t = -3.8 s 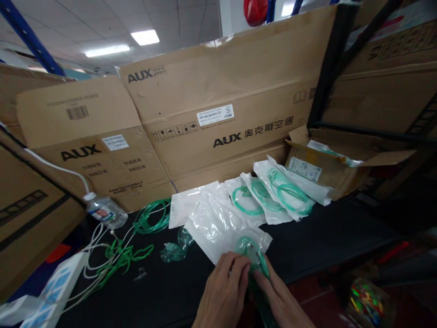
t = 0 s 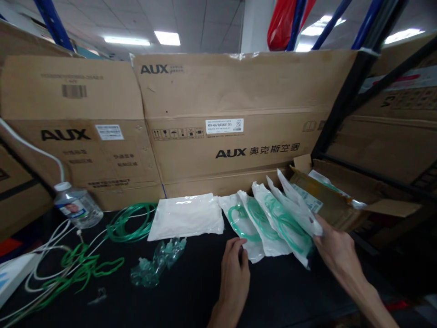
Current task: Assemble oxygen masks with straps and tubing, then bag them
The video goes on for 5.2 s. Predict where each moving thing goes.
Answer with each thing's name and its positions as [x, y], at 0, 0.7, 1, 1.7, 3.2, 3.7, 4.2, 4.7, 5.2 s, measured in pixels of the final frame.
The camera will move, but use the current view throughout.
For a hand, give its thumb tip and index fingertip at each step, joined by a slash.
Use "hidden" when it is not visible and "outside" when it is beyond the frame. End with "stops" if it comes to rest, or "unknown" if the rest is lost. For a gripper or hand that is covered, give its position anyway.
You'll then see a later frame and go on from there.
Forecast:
green oxygen mask with coiled tubing: [300, 206] [293, 215] [295, 215] [294, 212] [295, 212] [295, 212] hidden hidden hidden
white and clear packaging pouch: [300, 203] [293, 217] [297, 215] [298, 213] [273, 188] stops
bagged oxygen mask with green tubing: [285, 223] [274, 216] [271, 219] [266, 219] stops
clear green oxygen mask: [175, 250] [175, 250] [175, 250] [175, 250] [175, 250] [175, 250] [175, 250] [175, 273] [179, 291]
left hand: [243, 250]/[250, 241] [274, 215]/[269, 213] [274, 218]/[271, 226] [236, 243]/[226, 227] [234, 266]/[238, 253] unknown
right hand: [321, 232]/[310, 215] [294, 247]/[300, 226] [305, 244]/[300, 226] [322, 243]/[308, 228] unknown

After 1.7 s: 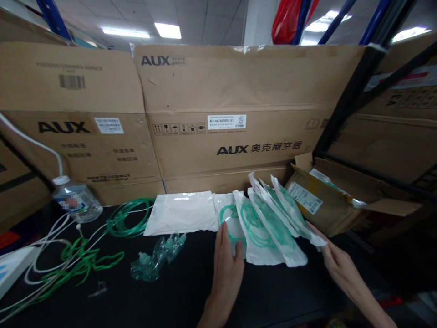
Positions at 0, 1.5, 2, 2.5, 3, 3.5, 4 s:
white and clear packaging pouch: [297, 211] [273, 186] stops
clear green oxygen mask: [175, 246] [175, 246] [175, 246] [175, 246] [174, 269] [177, 287] [178, 297]
left hand: [235, 240]/[225, 224] [233, 262]/[237, 250] unknown

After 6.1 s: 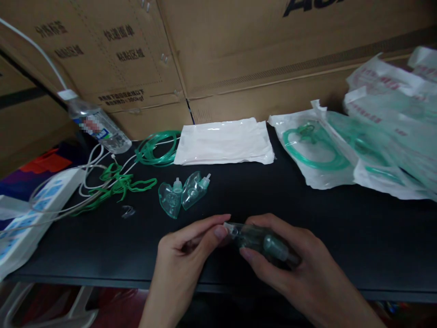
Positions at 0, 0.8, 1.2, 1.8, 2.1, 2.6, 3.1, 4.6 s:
clear green oxygen mask: [261, 242] [259, 245] [258, 244] [258, 252] [258, 255] [259, 250] [263, 254] [269, 251]
small metal nose clip: [228, 229] [229, 233] [229, 234] [227, 243] [221, 236] [227, 249] [228, 252] [237, 241]
left hand: [227, 227]/[229, 218] [229, 239]/[229, 222] [232, 236]/[225, 216] [234, 249]/[229, 227] [228, 239]/[228, 224] [230, 249]/[239, 237] [231, 251]/[242, 244] [235, 258]/[236, 259]
right hand: [244, 248]/[238, 247] [250, 250]/[247, 238] [243, 257]/[242, 238] [248, 260]/[242, 246] [247, 269]/[232, 250] [250, 265]/[243, 243] [248, 267]/[241, 245] [247, 257]/[243, 243]

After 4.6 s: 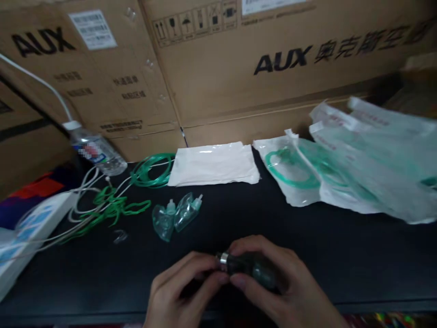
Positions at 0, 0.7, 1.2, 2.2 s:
clear green oxygen mask: [251, 269] [240, 277] [235, 281] [226, 272]
left hand: [222, 279]/[223, 279] [220, 272]/[221, 285] [219, 260]/[221, 249] [220, 257]/[226, 256]
right hand: [232, 276]/[229, 262] [234, 286]/[226, 261] [228, 277]/[234, 273] [232, 269]/[229, 280]

